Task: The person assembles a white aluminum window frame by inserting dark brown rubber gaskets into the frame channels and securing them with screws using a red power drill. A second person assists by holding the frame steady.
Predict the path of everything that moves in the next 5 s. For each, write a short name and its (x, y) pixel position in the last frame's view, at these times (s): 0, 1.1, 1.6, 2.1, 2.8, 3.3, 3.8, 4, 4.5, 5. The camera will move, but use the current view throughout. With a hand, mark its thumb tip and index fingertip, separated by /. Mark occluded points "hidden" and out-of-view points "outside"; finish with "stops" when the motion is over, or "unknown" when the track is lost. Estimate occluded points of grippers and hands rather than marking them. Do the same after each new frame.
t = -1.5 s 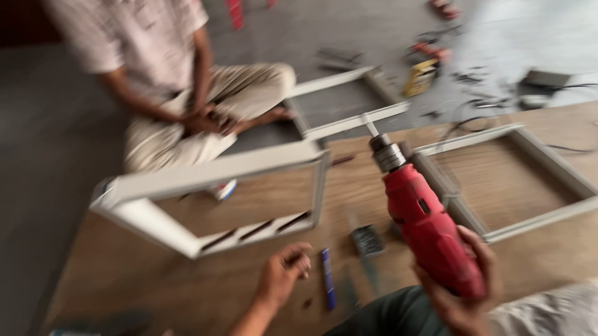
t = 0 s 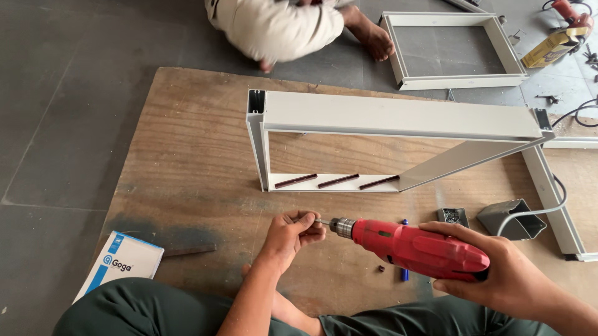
red power drill: (416, 249) (382, 185) (363, 172) (357, 170) (354, 168) (351, 167) (342, 166) (330, 166) (318, 165) (317, 166)
left hand: (310, 212)/(317, 217) (283, 203)/(262, 170) (293, 200)/(275, 169) (296, 200)/(279, 168) (297, 199)/(280, 168) (297, 199)/(280, 168) (293, 198)/(279, 170) (293, 198)/(279, 172) (289, 195)/(274, 172) (287, 196)/(274, 175)
right hand: (432, 287)/(422, 226) (388, 209)/(392, 171) (356, 190)/(370, 162) (348, 189)/(368, 165) (345, 186)/(364, 169) (344, 187)/(363, 168) (333, 185)/(350, 162) (331, 185)/(348, 162) (323, 189)/(334, 167) (322, 190)/(338, 168)

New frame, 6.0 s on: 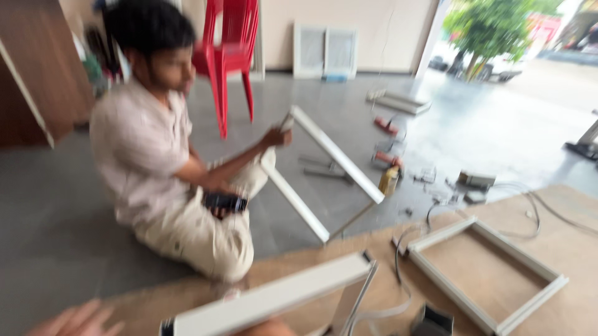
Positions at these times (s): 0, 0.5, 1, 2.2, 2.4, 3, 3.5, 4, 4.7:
left hand: (103, 246)/(100, 217) outside/(415, 27) outside/(235, 305) outside outside outside outside outside outside

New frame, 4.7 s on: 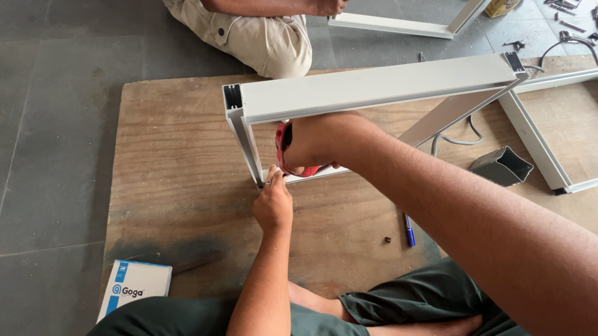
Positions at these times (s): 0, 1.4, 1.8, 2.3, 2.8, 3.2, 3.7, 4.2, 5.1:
red power drill: (284, 149) (284, 150) (285, 149) (284, 152) (279, 148) (283, 149) (286, 145) (304, 147) (443, 194)
right hand: (306, 169)/(315, 158) (304, 169)/(312, 152) (305, 168)/(312, 151) (306, 172)/(309, 151) (301, 168)/(304, 150) (302, 169)/(311, 150) (301, 165)/(309, 145) (312, 166)/(306, 134) (435, 230)/(437, 168)

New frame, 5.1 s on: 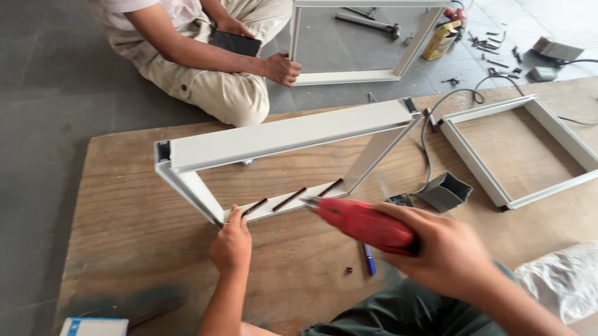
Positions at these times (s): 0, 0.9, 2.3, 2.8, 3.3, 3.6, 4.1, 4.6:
red power drill: (369, 225) (426, 198) (428, 216) stops
left hand: (244, 218)/(239, 209) (218, 244)/(195, 237) (238, 227)/(214, 225) (238, 227)/(213, 226) (235, 228)/(213, 224) (234, 228)/(215, 227) (235, 229)/(216, 230) (244, 233)/(217, 228)
right hand: (378, 258)/(372, 200) (437, 228)/(432, 197) (274, 206)/(270, 200) (274, 206)/(270, 200) (278, 206)/(273, 198) (271, 204)/(271, 199) (272, 195)/(263, 193) (269, 198)/(263, 191)

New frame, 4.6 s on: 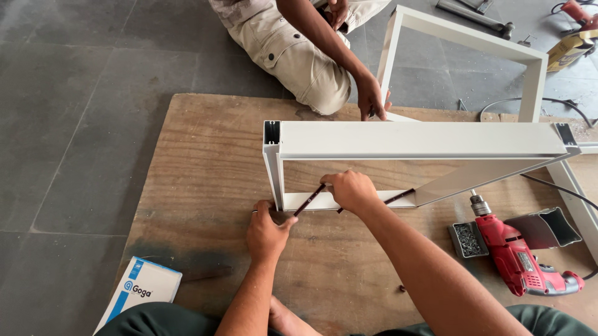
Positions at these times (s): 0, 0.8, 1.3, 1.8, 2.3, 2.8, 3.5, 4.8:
dark brown gasket strip: (341, 209) (341, 209) (341, 209) (341, 209) (351, 200) stops
left hand: (297, 218)/(272, 206) (294, 211)/(272, 207) (288, 213)/(265, 208) (330, 226)/(317, 222) (336, 215)/(325, 215) stops
right hand: (329, 189)/(323, 181) (333, 195)/(330, 193) (356, 180)/(349, 167) (374, 196)/(369, 181) (368, 194)/(361, 185) (371, 195)/(363, 190) (380, 198)/(364, 192) (380, 199)/(363, 192)

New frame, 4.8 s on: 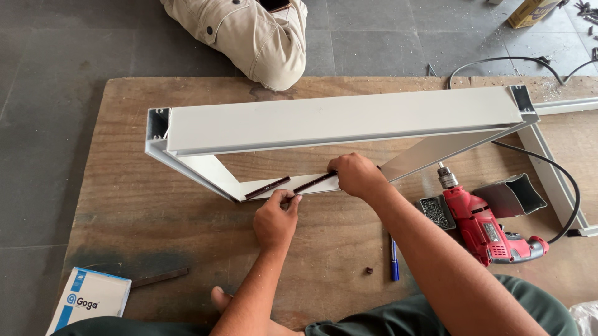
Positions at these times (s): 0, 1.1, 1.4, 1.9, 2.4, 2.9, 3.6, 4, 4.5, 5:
red power drill: (479, 227) (479, 227) (479, 227) (479, 227) (479, 227) (479, 227) (479, 227) (473, 227) (481, 231) (572, 265)
left hand: (299, 196)/(291, 197) (299, 196)/(291, 197) (299, 196)/(291, 196) (298, 197)/(288, 197) (315, 214)/(303, 216) (399, 212)/(393, 204) (424, 174)/(420, 170) (397, 144)/(392, 150) (413, 154)/(416, 156) (462, 160)/(469, 162)
right hand: (347, 177)/(331, 171) (343, 175)/(332, 171) (344, 175)/(332, 171) (350, 174)/(332, 165) (431, 200)/(424, 190) (417, 197)/(415, 201) (448, 207)/(450, 193) (467, 268)/(471, 206) (482, 263)/(488, 216) (581, 308)/(596, 249)

